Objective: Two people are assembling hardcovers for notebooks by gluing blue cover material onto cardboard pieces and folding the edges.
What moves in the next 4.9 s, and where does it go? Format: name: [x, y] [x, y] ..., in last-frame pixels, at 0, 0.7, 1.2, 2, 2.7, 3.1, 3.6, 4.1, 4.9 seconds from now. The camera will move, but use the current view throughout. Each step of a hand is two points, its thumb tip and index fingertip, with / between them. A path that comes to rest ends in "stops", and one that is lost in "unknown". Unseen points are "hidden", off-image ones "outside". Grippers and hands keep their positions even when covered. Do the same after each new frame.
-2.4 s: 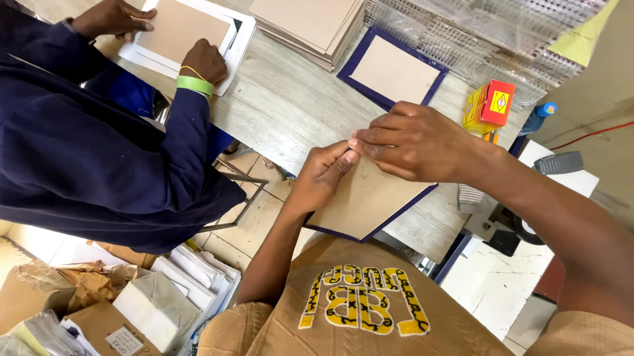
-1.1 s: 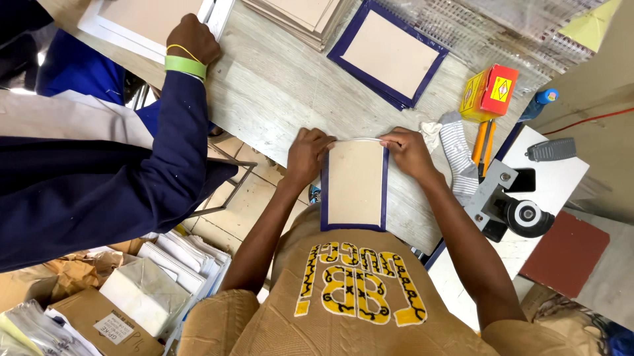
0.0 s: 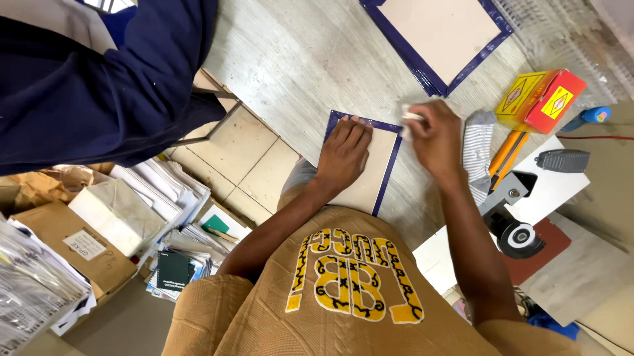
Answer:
blue-wrapped cardboard cover: [359, 163] [355, 157] [351, 159] [349, 157] [385, 150] [444, 49] [440, 27] [434, 55] [434, 85]
stack of blue covers: [437, 33] [437, 33] [437, 33] [437, 33] [437, 33] [437, 33] [441, 32] [436, 58] [443, 71]
small crumpled white cloth: [411, 116] [379, 123] [363, 129] [393, 134] [422, 181] stops
left hand: [367, 141]/[373, 125] [358, 144]/[363, 128] [357, 145]/[360, 136] [352, 147]/[359, 136] [331, 179]/[340, 169] [394, 72]/[393, 10] outside [425, 6]/[393, 0] [398, 79]/[392, 9]
right hand: [402, 121]/[410, 112] [378, 126]/[376, 126] [358, 118]/[358, 119] [381, 127]/[385, 128] [478, 112]/[451, 99] [499, 60]/[525, 46] [457, 68]/[473, 64] [466, 92]/[481, 86] [463, 109]/[515, 78]

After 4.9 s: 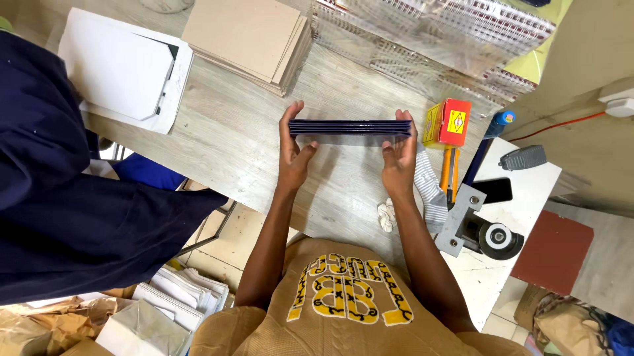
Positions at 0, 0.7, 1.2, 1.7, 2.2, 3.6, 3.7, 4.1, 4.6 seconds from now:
blue-wrapped cardboard cover: [350, 137] [358, 138] [351, 88] [336, 84] stops
stack of blue covers: [350, 127] [358, 130] [351, 91] [336, 87] stops
left hand: [318, 143]/[295, 102] [318, 136]/[299, 120] [329, 56]/[307, 33] [334, 60]/[315, 42] [359, 94]/[348, 69] [383, 149]/[362, 111] [378, 142]/[362, 121] [375, 139]/[363, 113] [381, 139]/[359, 104]
right hand: [383, 146]/[406, 115] [399, 134]/[403, 123] [394, 77]/[404, 78] [414, 72]/[400, 84] [366, 74]/[371, 102] [323, 70]/[340, 92] [286, 68]/[308, 89] [303, 38]/[311, 51] [392, 107]/[399, 103]

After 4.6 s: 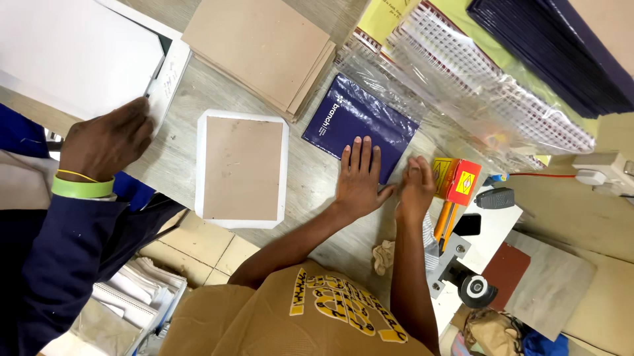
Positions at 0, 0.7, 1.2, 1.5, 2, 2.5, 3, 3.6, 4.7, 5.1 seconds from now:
cardboard cover with white flaps: [242, 169] [245, 169] [248, 162] [263, 196] [310, 222] [311, 207] [311, 215] stops
small crumpled white cloth: [383, 256] [383, 256] [383, 256] [383, 256] [383, 256] [383, 256] [383, 256] hidden [333, 188] [332, 191]
left hand: [395, 189]/[377, 149] [259, 195]/[224, 182] [214, 209]/[207, 208] [225, 236]/[220, 235] [268, 221]/[274, 210] [276, 190]/[275, 183] [309, 206]/[317, 189] [317, 211]/[321, 191] [316, 210]/[306, 190] [311, 219]/[296, 194]
right hand: [414, 164]/[419, 156] [395, 186]/[396, 176] [326, 225]/[319, 221] [291, 259]/[278, 224] [339, 224]/[326, 203] [351, 201]/[349, 185] [343, 207]/[344, 189] [360, 234]/[371, 216] [347, 194]/[344, 195] [338, 196]/[327, 187]

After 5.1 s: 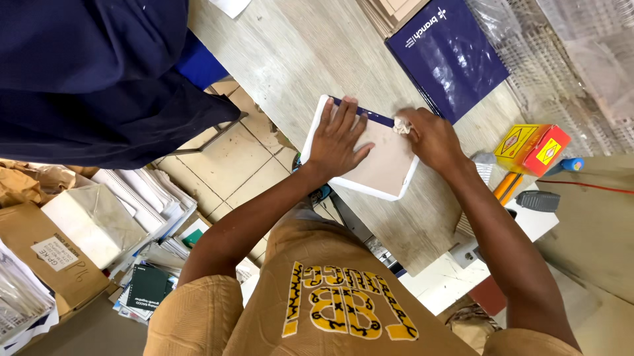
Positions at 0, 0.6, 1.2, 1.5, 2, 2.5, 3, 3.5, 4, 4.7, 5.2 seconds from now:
cardboard cover with white flaps: [364, 148] [360, 143] [357, 143] [359, 142] [362, 142] [359, 150] [367, 154] [396, 195] [364, 172] [377, 146] [373, 143]
small crumpled white cloth: [402, 126] [374, 111] [342, 98] [389, 115] [419, 132] [447, 202] [442, 200] [442, 200] [442, 200] [442, 200] [442, 190]
left hand: [375, 146]/[365, 118] [361, 128]/[353, 110] [349, 123]/[347, 116] [348, 124]/[348, 116] [340, 122]/[344, 111] [371, 164]/[381, 114] [377, 158]/[377, 122] [405, 180]/[442, 127] [338, 137]/[352, 124] [367, 132]/[362, 99] [389, 136]/[400, 122]
right hand: [406, 134]/[398, 120] [375, 110]/[369, 107] [341, 97]/[342, 92] [387, 118]/[391, 114] [423, 134]/[422, 135] [448, 212]/[468, 205] [410, 215]/[417, 204] [408, 178]/[401, 164] [408, 172]/[407, 156] [395, 142]/[417, 132] [423, 204]/[442, 186]

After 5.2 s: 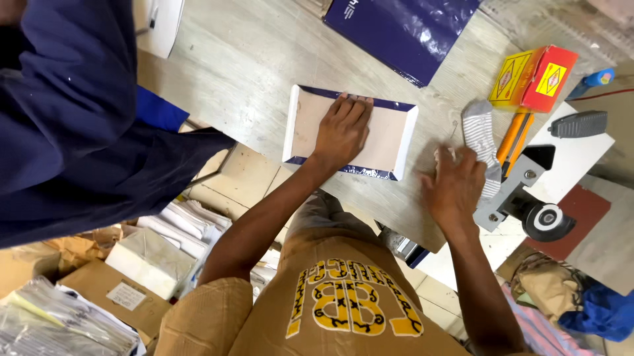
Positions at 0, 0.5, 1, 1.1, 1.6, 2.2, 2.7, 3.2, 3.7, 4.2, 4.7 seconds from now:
cardboard cover with white flaps: [350, 133] [349, 134] [348, 132] [348, 131] [347, 138] [343, 134] [340, 137] [329, 136] [330, 134] [337, 138] [344, 136]
small crumpled white cloth: [443, 158] [390, 100] [427, 112] [439, 129] [441, 145] [357, 102] [344, 101] [335, 103] [329, 101] [423, 128] [442, 194]
left hand: [365, 120]/[371, 101] [367, 120]/[371, 106] [366, 118]/[369, 106] [369, 119]/[377, 99] [375, 143]/[358, 97] [360, 124]/[348, 106] [341, 115]/[337, 109] [326, 110]/[324, 112] [327, 109]/[326, 117] [326, 112]/[326, 120] [367, 141]/[370, 98]
right hand: [425, 179]/[439, 154] [387, 106]/[388, 106] [431, 119]/[428, 120] [438, 133]/[438, 131] [435, 143]/[439, 134] [354, 98]/[349, 100] [341, 95]/[338, 98] [326, 94]/[319, 95] [316, 93]/[316, 93] [421, 122]/[423, 119] [407, 203]/[407, 193]

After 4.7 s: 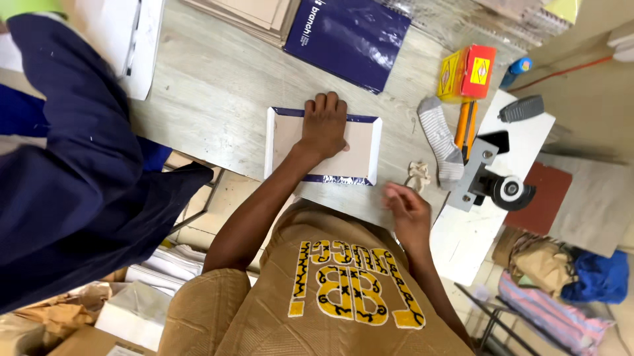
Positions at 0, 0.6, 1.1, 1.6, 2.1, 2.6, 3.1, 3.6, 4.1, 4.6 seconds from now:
cardboard cover with white flaps: [323, 146] [362, 131] [365, 129] [374, 160] [395, 166] [407, 171] [397, 172] [382, 164] [350, 133] [350, 146]
left hand: [344, 147]/[340, 109] [369, 121]/[351, 101] [353, 118]/[300, 66] [393, 122]/[384, 115] [383, 119]/[394, 111] [388, 142]/[386, 151] [386, 140]/[381, 151] [394, 122]/[388, 131] [295, 115]/[310, 123] [337, 116]/[329, 137]
right hand: [390, 195]/[389, 186] [390, 142]/[380, 147] [422, 97]/[407, 125] [382, 118]/[382, 125] [382, 119]/[390, 122] [381, 141]/[392, 146] [391, 139]/[394, 140] [392, 122]/[393, 122] [437, 86]/[423, 109] [389, 108]/[392, 56]

